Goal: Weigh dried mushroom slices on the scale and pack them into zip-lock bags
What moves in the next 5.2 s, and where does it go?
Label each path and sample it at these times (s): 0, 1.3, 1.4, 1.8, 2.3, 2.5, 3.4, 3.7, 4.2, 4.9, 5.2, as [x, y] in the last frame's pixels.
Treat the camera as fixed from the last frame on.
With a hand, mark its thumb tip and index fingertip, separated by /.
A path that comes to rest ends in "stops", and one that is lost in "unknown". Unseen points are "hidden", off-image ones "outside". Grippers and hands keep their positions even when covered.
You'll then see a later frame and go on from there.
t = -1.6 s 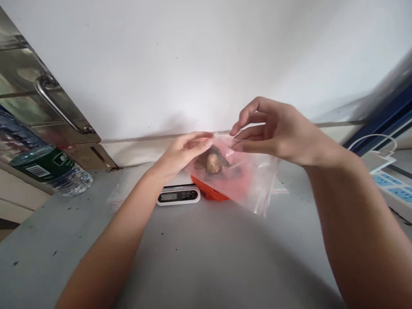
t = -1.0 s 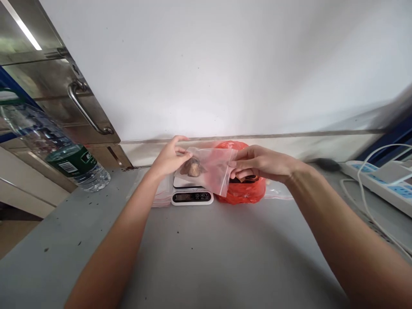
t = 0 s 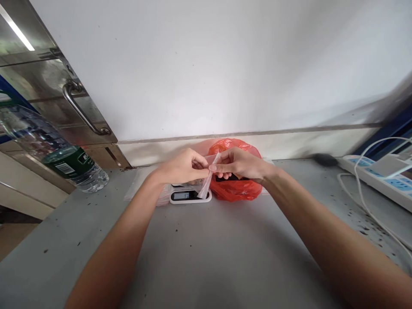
clear zip-lock bag: [203, 176] [227, 142] [230, 143] [252, 134] [244, 148] [234, 150] [101, 163] [131, 185] [142, 187] [158, 184] [158, 184]
left hand: [210, 175]/[203, 183] [205, 130]/[204, 134] [211, 126]/[209, 129] [239, 116]/[240, 111] [215, 131]/[208, 140] [207, 135]/[201, 147] [127, 168]/[125, 174] [138, 176]/[135, 183] [160, 176]/[163, 171] [198, 159]/[202, 155] [206, 170]/[213, 171]
right hand: [202, 175]/[217, 177] [248, 155]/[241, 152] unknown

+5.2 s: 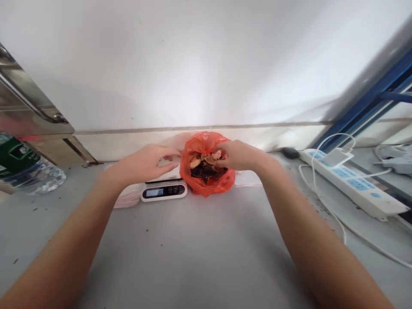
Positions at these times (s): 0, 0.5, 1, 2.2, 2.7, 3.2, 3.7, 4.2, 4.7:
clear zip-lock bag: [248, 178] [248, 178] [257, 170] [185, 143] [182, 165] [178, 166] [180, 154] [199, 122] [202, 133]
left hand: [179, 165]/[187, 166] [195, 168]/[195, 172] [196, 167]/[196, 171] [163, 143]/[164, 133] [171, 154]/[171, 150] [186, 170]/[178, 182] [178, 151]/[179, 162] [172, 132]/[174, 129] [190, 119]/[187, 122]
right hand: [215, 165]/[218, 164] [241, 167]/[246, 155] [253, 167]/[248, 161] [192, 144]/[208, 152] [184, 172]/[212, 167] [168, 175]/[203, 168] [195, 154]/[198, 157] [194, 147]/[198, 104] [243, 156]/[240, 162]

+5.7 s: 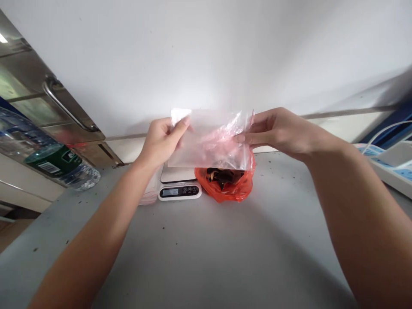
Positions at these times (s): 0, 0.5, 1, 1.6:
clear zip-lock bag: [211, 140] [186, 137] [139, 182] [140, 185]
left hand: [189, 119]/[190, 134] [136, 159]/[140, 164] [111, 170]/[122, 171] [141, 179]/[152, 174]
right hand: [230, 143]/[239, 145] [196, 129]/[203, 136] [132, 192]/[139, 199] [139, 219]/[128, 215]

